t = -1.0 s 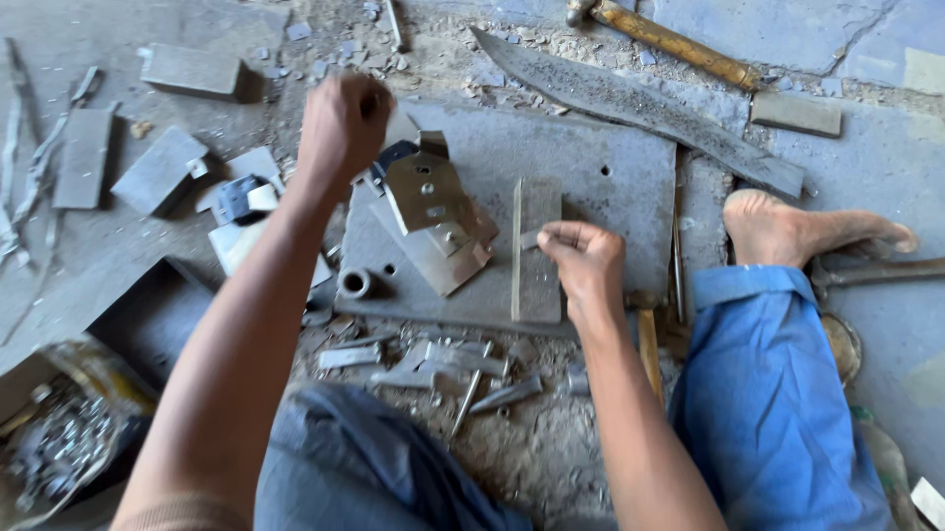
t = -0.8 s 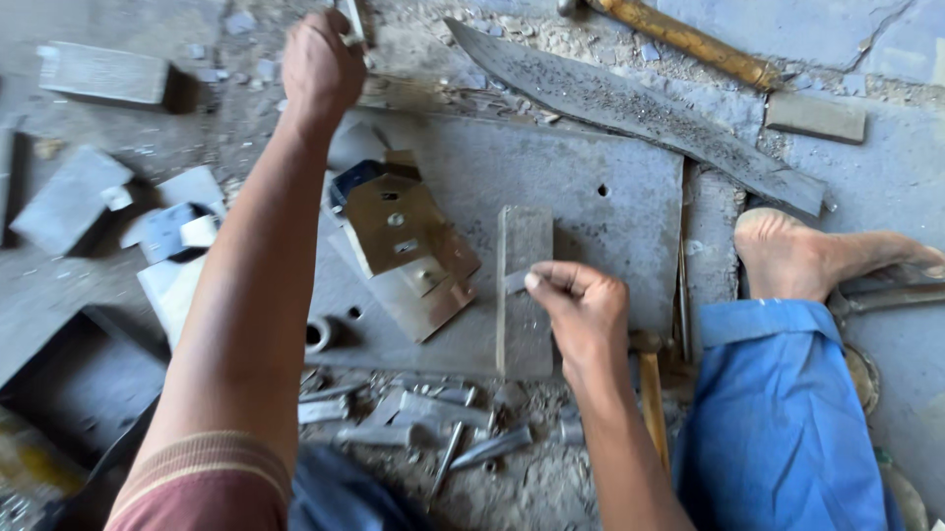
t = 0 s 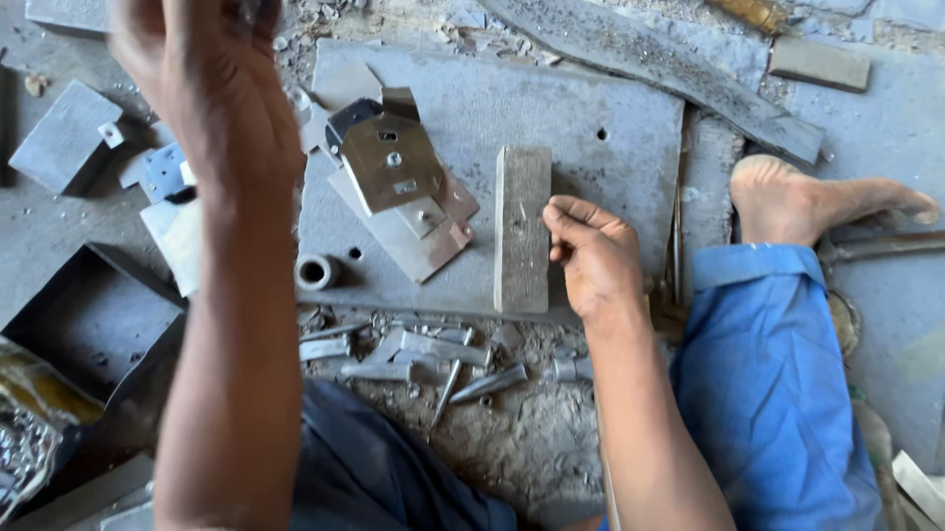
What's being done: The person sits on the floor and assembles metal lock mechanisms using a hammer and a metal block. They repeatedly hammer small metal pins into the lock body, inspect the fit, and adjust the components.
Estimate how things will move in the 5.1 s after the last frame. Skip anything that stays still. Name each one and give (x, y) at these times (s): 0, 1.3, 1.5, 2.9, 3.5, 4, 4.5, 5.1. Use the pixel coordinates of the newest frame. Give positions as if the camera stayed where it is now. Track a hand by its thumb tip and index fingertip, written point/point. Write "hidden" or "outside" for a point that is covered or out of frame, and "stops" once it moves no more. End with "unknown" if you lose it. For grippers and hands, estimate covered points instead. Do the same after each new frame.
steel punch: hidden (533, 204) (542, 216) (549, 223) (548, 231) (517, 187) (454, 360) (454, 360)
ball-peen hammer with grey handle: (571, 369) (571, 369) (571, 369) (674, 378) (663, 282) (635, 407) (604, 429) (597, 435)
octagonal metal lock plate with bent tab: (393, 159) (393, 159) (393, 159) (393, 159) (393, 159) (393, 159) (393, 159) (422, 163)
right hand: (547, 214)/(551, 203) (547, 224)/(550, 212) (548, 226)/(553, 216) (663, 473)/(707, 405) (642, 364)/(695, 274) (608, 470)/(660, 396) (592, 475)/(614, 418) (576, 463)/(598, 418)

